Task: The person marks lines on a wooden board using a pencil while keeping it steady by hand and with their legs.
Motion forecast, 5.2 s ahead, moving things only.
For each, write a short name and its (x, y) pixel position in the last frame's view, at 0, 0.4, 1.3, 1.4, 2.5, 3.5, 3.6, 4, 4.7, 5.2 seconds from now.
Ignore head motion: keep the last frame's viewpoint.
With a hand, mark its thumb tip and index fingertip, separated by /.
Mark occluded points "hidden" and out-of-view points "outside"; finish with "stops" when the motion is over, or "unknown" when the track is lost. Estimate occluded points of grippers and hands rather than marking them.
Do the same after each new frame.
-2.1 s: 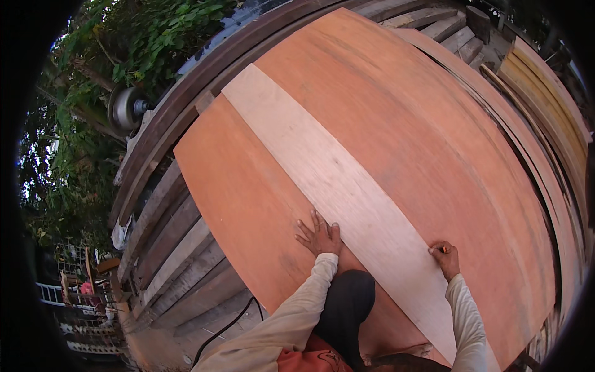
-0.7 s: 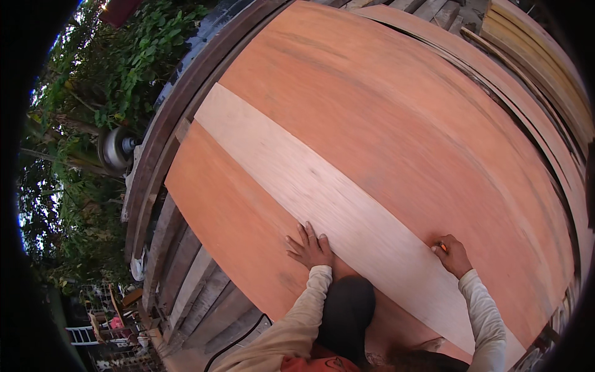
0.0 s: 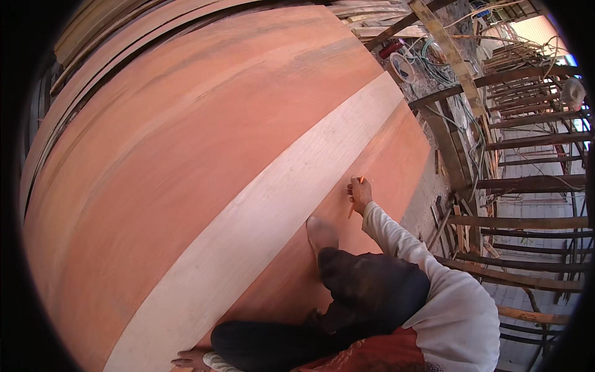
orange pencil: (356, 197) (356, 173) (292, 137) (289, 133) (301, 124) (354, 168) (356, 174) (360, 153) (323, 147) (284, 169)
long pale plywood strip: (244, 237) (249, 230) (252, 232) (252, 232) (257, 228) (252, 227) (257, 226) (233, 247) (196, 290) (179, 311)
right hand: (351, 176)/(350, 178) (349, 168)/(347, 169) (292, 141)/(291, 137) (289, 135)/(287, 130) (296, 127)/(297, 124) (346, 162)/(349, 163) (347, 162)/(351, 163) (341, 157)/(353, 152) (316, 142)/(315, 138) (279, 183)/(284, 174)

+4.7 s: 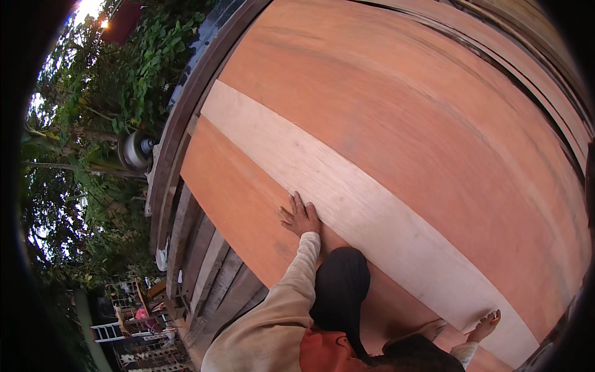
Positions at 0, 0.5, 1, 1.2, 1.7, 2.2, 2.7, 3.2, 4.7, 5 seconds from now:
orange pencil: (490, 318) (480, 292) (476, 294) (482, 295) (480, 301) (385, 194) (251, 82) (224, 81) (241, 93) (354, 162)
long pale plywood strip: (370, 219) (365, 214) (360, 212) stops
right hand: (495, 312)/(497, 309) (468, 290)/(476, 294) (468, 288)/(475, 291) (473, 289)/(481, 291) (471, 298)/(480, 299) (470, 227)/(476, 231) (252, 86)/(251, 81) (227, 81)/(229, 81) (246, 97)/(247, 96) (364, 172)/(356, 163)

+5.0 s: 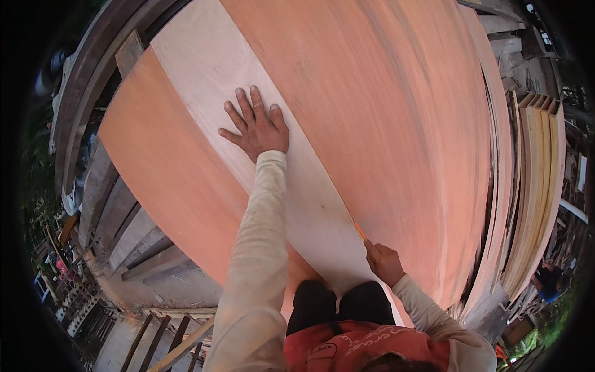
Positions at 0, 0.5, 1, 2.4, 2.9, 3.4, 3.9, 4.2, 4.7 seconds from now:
orange pencil: (361, 233) (299, 132) (209, 2) (333, 173) (345, 178) (343, 173) (326, 154) (326, 155) (323, 138)
right hand: (369, 253)/(366, 241) (314, 155)/(308, 139) (219, 3)/(223, 2) (346, 185)/(344, 180) (358, 188)/(348, 183) (357, 183)/(347, 179) (341, 170)/(338, 163) (335, 165)/(335, 157) (314, 139)/(315, 133)

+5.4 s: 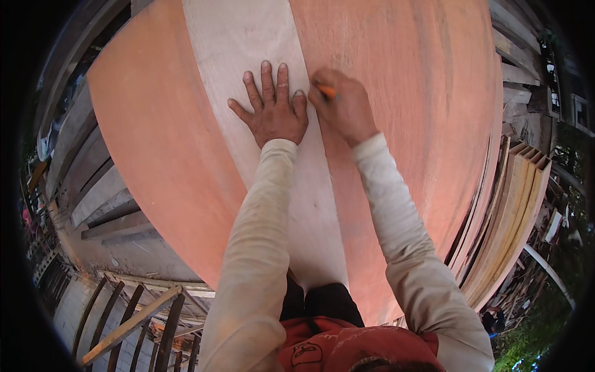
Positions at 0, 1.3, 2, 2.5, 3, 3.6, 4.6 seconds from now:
orange pencil: (324, 89) outside (336, 104) (357, 231) (353, 228) (347, 272) (352, 307)
left hand: (297, 92)/(282, 65) (299, 104)/(284, 77) (303, 95)/(290, 67) (301, 67)/(282, 40) (318, 154)/(309, 130) (330, 265)/(326, 256) (331, 262)/(328, 253)
right hand: (314, 90)/(321, 86) outside (323, 97)/(327, 93) (349, 225)/(350, 219) (345, 225)/(347, 223) (341, 270)/(343, 267) (348, 305)/(349, 303)

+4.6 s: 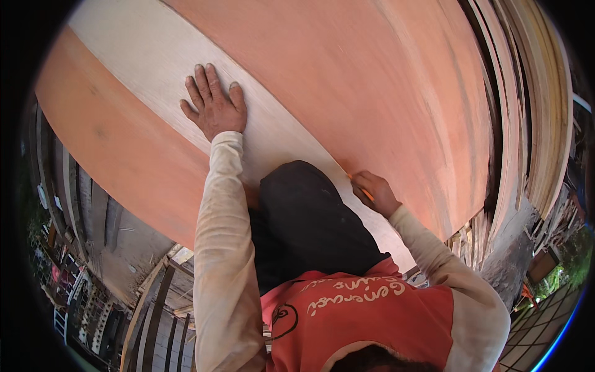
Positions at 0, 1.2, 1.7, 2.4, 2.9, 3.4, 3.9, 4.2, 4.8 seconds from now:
orange pencil: (363, 190) (393, 229) (381, 215) (392, 239) (410, 258) (406, 250) (402, 248) (414, 260) (415, 263)
left hand: (235, 84)/(209, 64) (213, 64)/(189, 49) (212, 63)/(187, 49) (389, 175)/(387, 169) (375, 254)/(368, 249) (380, 246)/(372, 248) stops
right hand: (353, 186)/(352, 181) (388, 224)/(386, 220) (378, 212)/(375, 212) (391, 235)/(393, 234) (410, 254)/(409, 254) (405, 246)/(405, 246) (402, 244)/(402, 244) (415, 256)/(414, 257) (412, 260)/(412, 261)

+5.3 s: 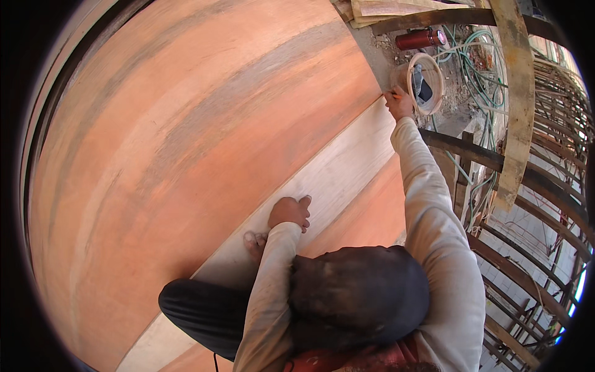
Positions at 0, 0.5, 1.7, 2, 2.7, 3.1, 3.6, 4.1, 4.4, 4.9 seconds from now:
orange pencil: (393, 94) (384, 111) (343, 194) (362, 184) (340, 172) (274, 120) (212, 106) (172, 132) (176, 111) (169, 108)
long pale plywood strip: (225, 268) (225, 268) (225, 268) (225, 268) (187, 240) (131, 206) (123, 216) (122, 223) (113, 214) (117, 212)
left hand: (309, 197)/(305, 216) (312, 198)/(308, 216) (139, 310)/(130, 307) (192, 316)/(202, 317) (185, 306)/(195, 310) (142, 286)/(145, 299) (142, 284)/(146, 294) (134, 286)/(144, 293) (129, 284)/(137, 288) (128, 290)/(137, 293)
right hand: (385, 93)/(385, 92) (372, 109)/(371, 113) (320, 211)/(335, 193) (339, 199)/(350, 182) (302, 188)/(303, 172) (266, 134)/(260, 112) (206, 117)/(197, 105) (176, 148)/(160, 129) (173, 130)/(161, 107) (158, 124)/(160, 102)

